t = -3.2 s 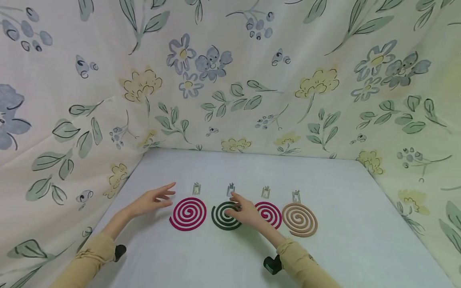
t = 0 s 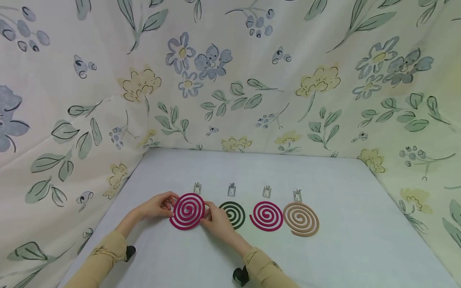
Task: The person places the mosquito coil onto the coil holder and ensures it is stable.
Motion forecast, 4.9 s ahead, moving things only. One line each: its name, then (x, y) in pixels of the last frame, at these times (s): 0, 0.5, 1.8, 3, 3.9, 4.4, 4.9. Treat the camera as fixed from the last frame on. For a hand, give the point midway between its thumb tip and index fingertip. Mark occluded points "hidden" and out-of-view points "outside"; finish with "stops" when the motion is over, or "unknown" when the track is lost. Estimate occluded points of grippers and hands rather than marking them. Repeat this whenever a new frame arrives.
magenta spiral mosquito coil: (188, 210) (189, 210) (193, 188) (196, 179) (191, 187) (194, 186) (196, 184)
left hand: (176, 207) (175, 206) (174, 185) (182, 182) (177, 191) (180, 189) (180, 184)
right hand: (200, 213) (202, 211) (209, 193) (210, 184) (203, 194) (205, 193) (208, 190)

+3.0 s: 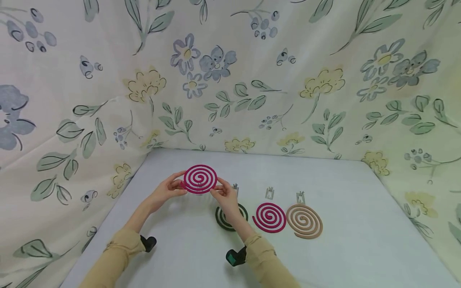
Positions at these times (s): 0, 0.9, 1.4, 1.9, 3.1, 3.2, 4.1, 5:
magenta spiral mosquito coil: (200, 179) (195, 187) (197, 187) stops
left hand: (185, 182) (180, 191) (183, 189) stops
right hand: (213, 185) (206, 194) (208, 194) stops

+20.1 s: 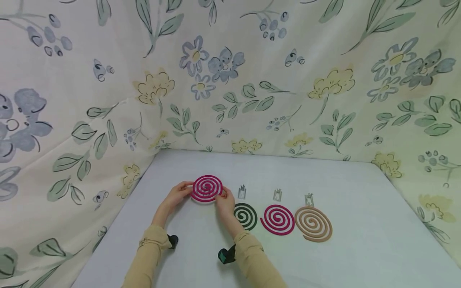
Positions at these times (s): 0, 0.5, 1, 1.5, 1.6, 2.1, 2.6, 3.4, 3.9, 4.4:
left hand: (192, 187) (192, 187) (190, 188) (189, 192) (187, 193) (184, 197) (203, 194) (232, 211) (233, 216) (233, 218)
right hand: (219, 193) (219, 195) (217, 195) (217, 199) (217, 201) (235, 204) (256, 205) (260, 216) (254, 223) (253, 224)

